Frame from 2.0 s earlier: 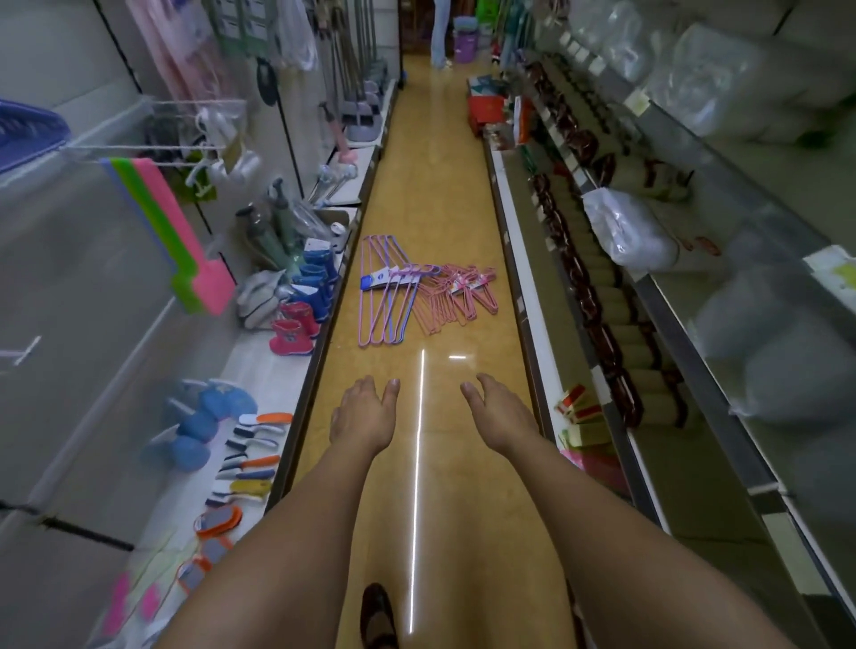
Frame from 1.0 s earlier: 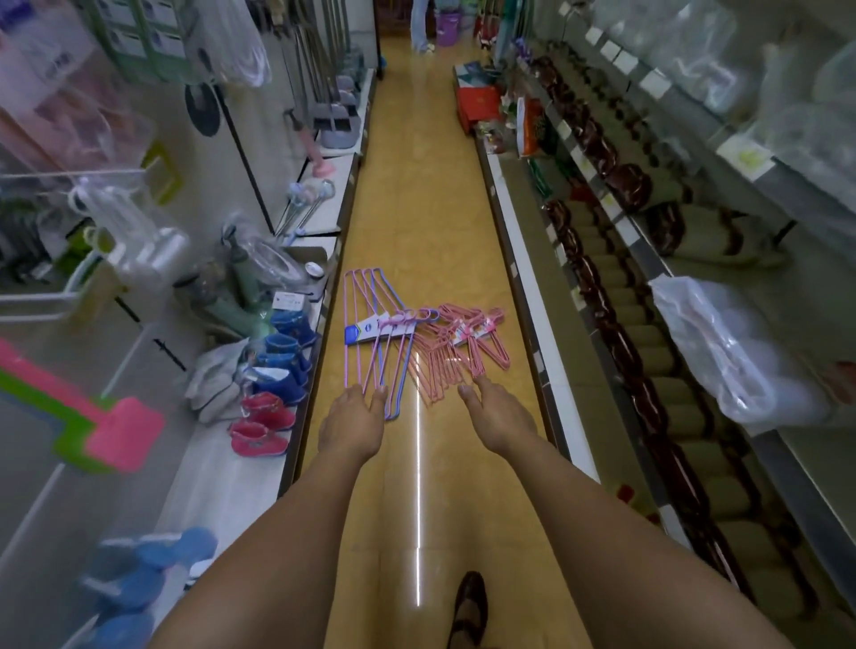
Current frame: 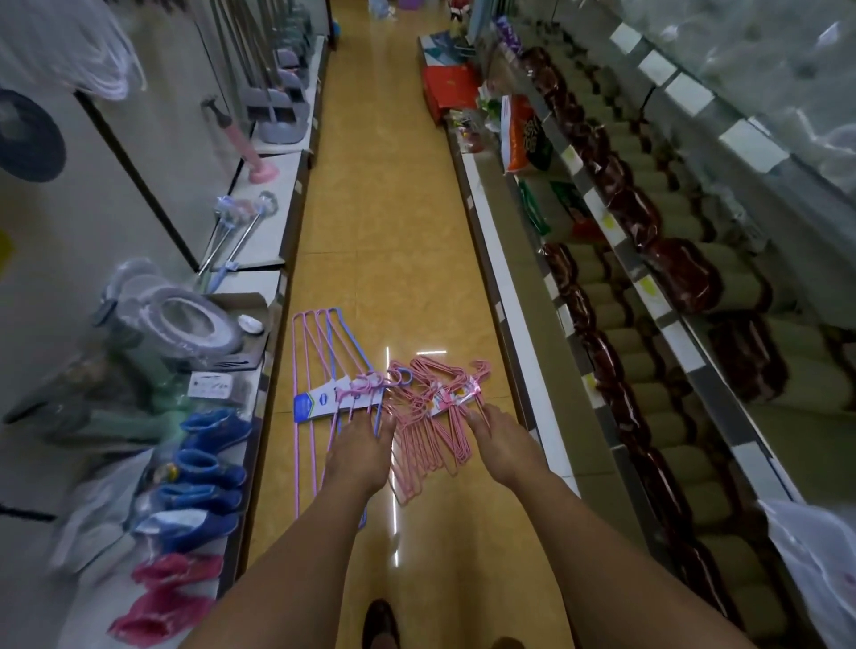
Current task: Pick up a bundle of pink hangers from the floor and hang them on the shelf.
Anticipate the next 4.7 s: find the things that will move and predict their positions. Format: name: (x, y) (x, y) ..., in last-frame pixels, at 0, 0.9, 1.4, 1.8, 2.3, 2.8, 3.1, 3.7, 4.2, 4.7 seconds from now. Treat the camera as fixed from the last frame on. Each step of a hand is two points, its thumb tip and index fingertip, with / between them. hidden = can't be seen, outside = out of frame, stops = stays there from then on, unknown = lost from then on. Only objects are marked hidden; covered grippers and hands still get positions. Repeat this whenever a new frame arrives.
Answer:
bundle of loose pink hangers: (415, 442) (415, 442) (415, 442) (412, 438) (411, 437) (414, 438) (414, 437) (413, 443) (428, 443) (435, 397)
left hand: (390, 413)/(374, 407) (417, 410)/(404, 416) (407, 428)/(395, 430) (404, 429)/(395, 428) (407, 426)/(403, 421) (416, 417)/(422, 426) (423, 421)/(422, 423) (430, 434)/(426, 432) (432, 431)/(431, 431) (438, 379)/(435, 385)
right hand: (468, 406)/(475, 402) (452, 388)/(458, 386) (436, 422)/(440, 417) (432, 434)/(431, 422) (425, 430)/(426, 430) (417, 430)/(419, 431) (434, 424)/(444, 423) (443, 423)/(446, 426) (471, 424)/(463, 425) (445, 376)/(439, 376)

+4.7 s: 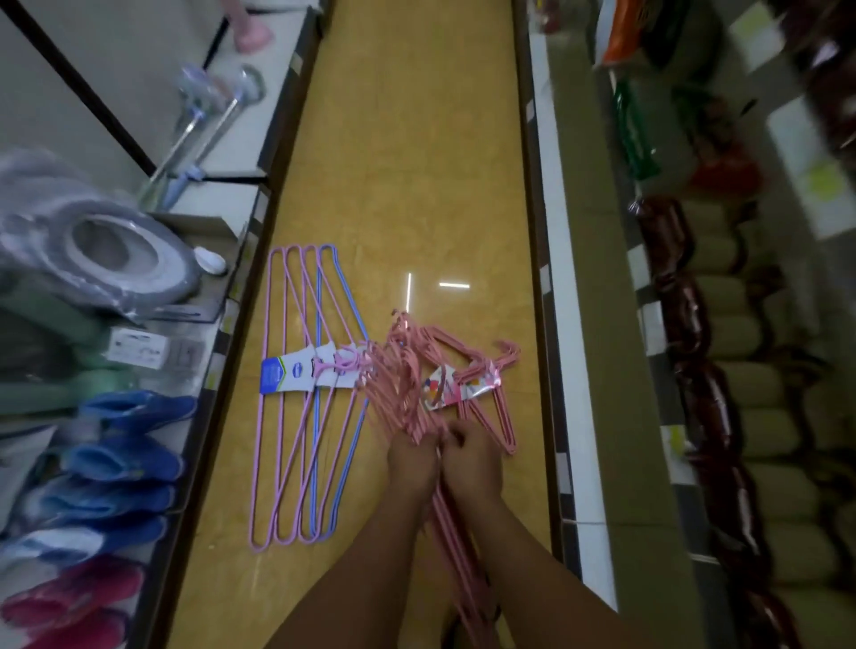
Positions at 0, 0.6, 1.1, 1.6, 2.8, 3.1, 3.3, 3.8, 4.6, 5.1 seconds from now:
bundle of loose pink hangers: (428, 448) (171, 513) hidden hidden hidden hidden hidden hidden hidden hidden
left hand: (434, 429)/(430, 431) (342, 308)/(372, 336) (92, 426)/outside outside unknown
right hand: (447, 431)/(438, 425) (328, 411)/(306, 390) (181, 370)/(207, 343) outside unknown

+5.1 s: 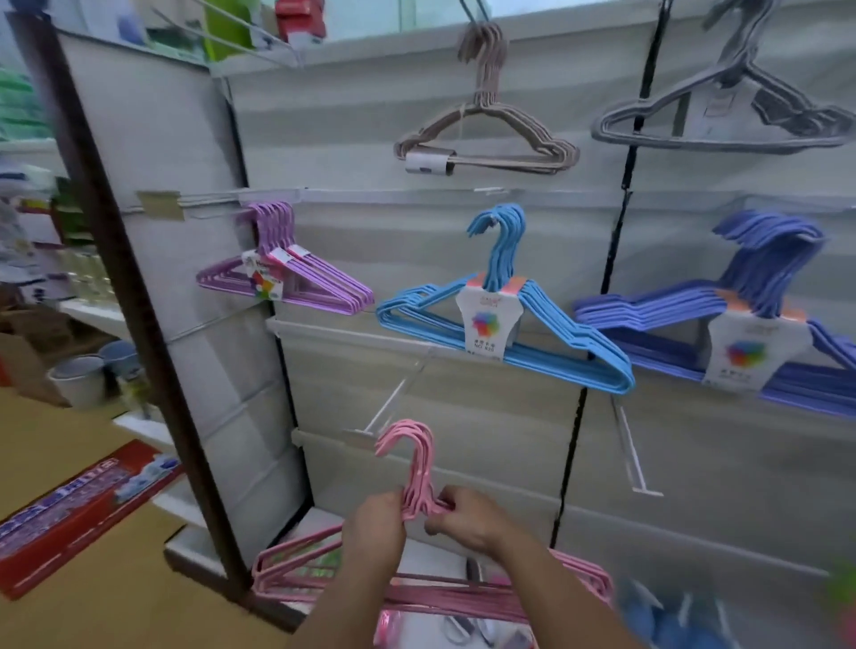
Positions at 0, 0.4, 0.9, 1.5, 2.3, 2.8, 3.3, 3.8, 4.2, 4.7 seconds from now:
bundle of loose pink hangers: (425, 555) (443, 559) (441, 577) (436, 557) (413, 536) (420, 522) (420, 527) (418, 535) (396, 526) (388, 518)
left hand: (392, 511)/(403, 502) (413, 509)/(428, 502) (419, 524)/(430, 522) (423, 507)/(436, 504) (399, 498)/(418, 457) (416, 479)/(431, 457) (402, 492)/(421, 482) (383, 538)/(402, 531) (368, 545)/(386, 521) (362, 545)/(378, 523)
right hand: (416, 522)/(430, 520) (465, 511)/(464, 524) (462, 530)/(462, 546) (458, 517)/(453, 524) (449, 499)/(439, 506) (463, 472)/(459, 480) (457, 467)/(458, 468) (463, 471)/(463, 476) (428, 448)/(429, 455) (413, 445)/(414, 454)

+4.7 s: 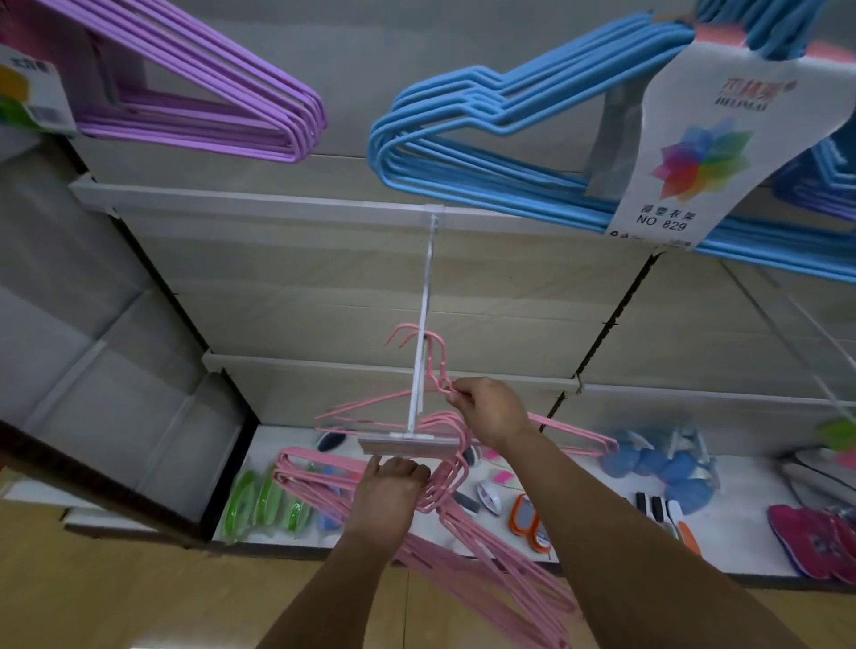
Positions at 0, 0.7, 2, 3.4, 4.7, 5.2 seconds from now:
bundle of loose pink hangers: (439, 508) (445, 534) (469, 528) (434, 499) (475, 497) (442, 475)
left hand: (404, 551)/(422, 516) (428, 497)/(442, 480) (421, 511)/(442, 495) (410, 483)/(426, 468) (496, 536)/(505, 543) (434, 512)/(451, 510)
right hand: (448, 390)/(448, 399) (493, 427)/(485, 428) (530, 398)/(516, 398) (466, 412)/(463, 397) (522, 419)/(498, 417) (461, 421)/(447, 424)

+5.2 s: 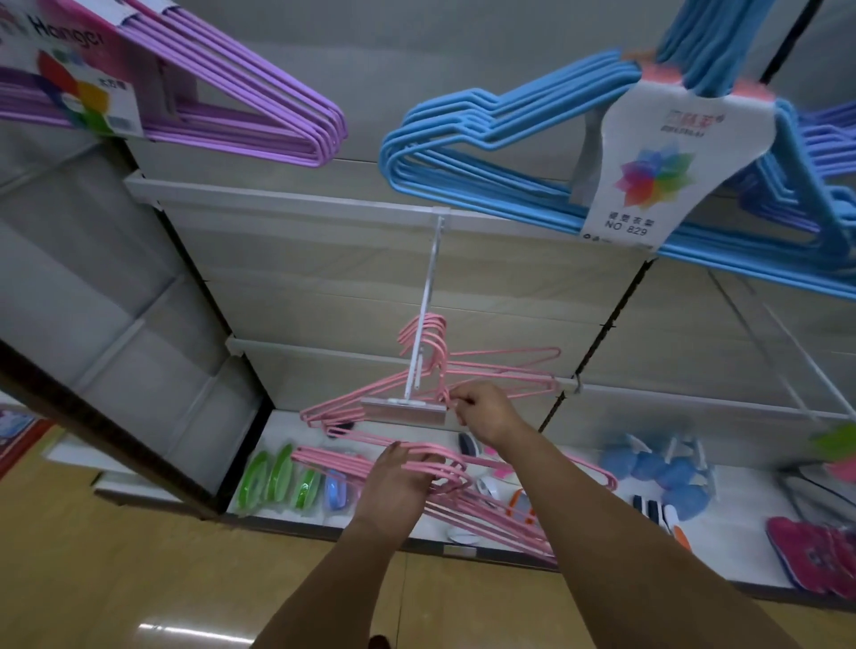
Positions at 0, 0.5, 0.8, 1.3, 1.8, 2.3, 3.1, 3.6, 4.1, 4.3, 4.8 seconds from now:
bundle of loose pink hangers: (435, 448) (432, 443) (443, 442) (461, 442) (455, 421) (437, 418) (437, 399) (434, 403) (422, 380) stops
left hand: (426, 480)/(441, 479) (422, 470)/(445, 461) (438, 447)/(449, 443) (470, 473)/(461, 454) (430, 411)/(428, 403) (394, 417)/(399, 411) (405, 414)/(406, 347) (411, 381)/(407, 346) (399, 465)/(399, 402) (496, 526)/(482, 468) outside
right hand: (454, 401)/(442, 404) (491, 393)/(482, 385) (459, 465)/(464, 455) (478, 466)/(482, 467) (456, 410)/(467, 418) (425, 408)/(424, 407) (422, 388)/(446, 355) (424, 378)/(450, 349) (491, 452)/(523, 415) (606, 540)/(636, 503) outside

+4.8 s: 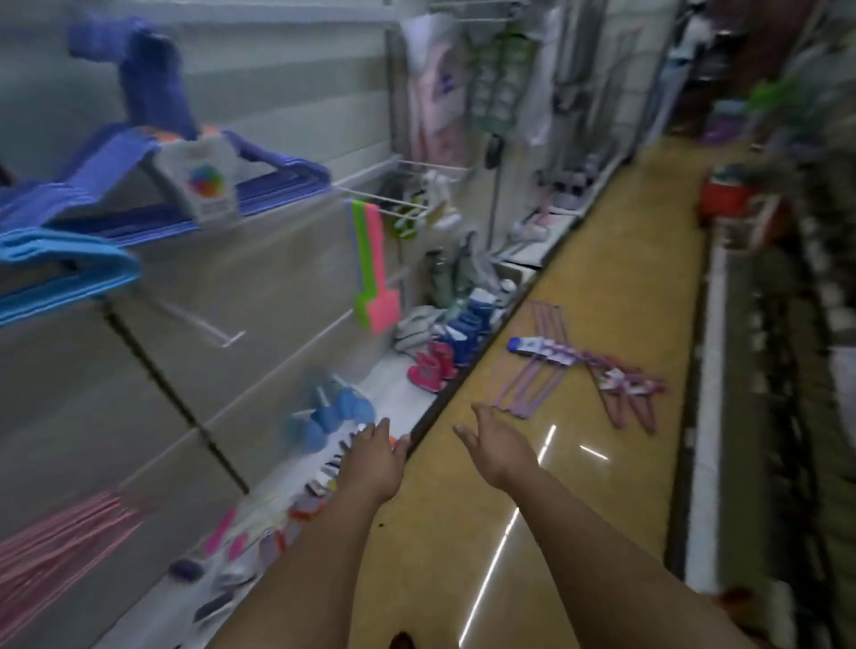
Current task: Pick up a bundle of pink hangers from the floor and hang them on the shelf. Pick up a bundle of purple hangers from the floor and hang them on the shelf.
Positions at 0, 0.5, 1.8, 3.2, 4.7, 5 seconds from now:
pack of long purple hangers: (524, 347) (524, 347) (524, 347) (524, 347) (555, 330) (573, 297)
left hand: (405, 432)/(387, 420) (512, 334)/(496, 326) (578, 258)/(564, 259) (535, 346)/(527, 347) (544, 322)/(546, 320) (559, 290)/(561, 281)
right hand: (457, 421)/(473, 400) (560, 334)/(576, 331) (626, 260)/(630, 262) (553, 341)/(558, 342) (563, 316)/(563, 322) (579, 283)/(580, 290)

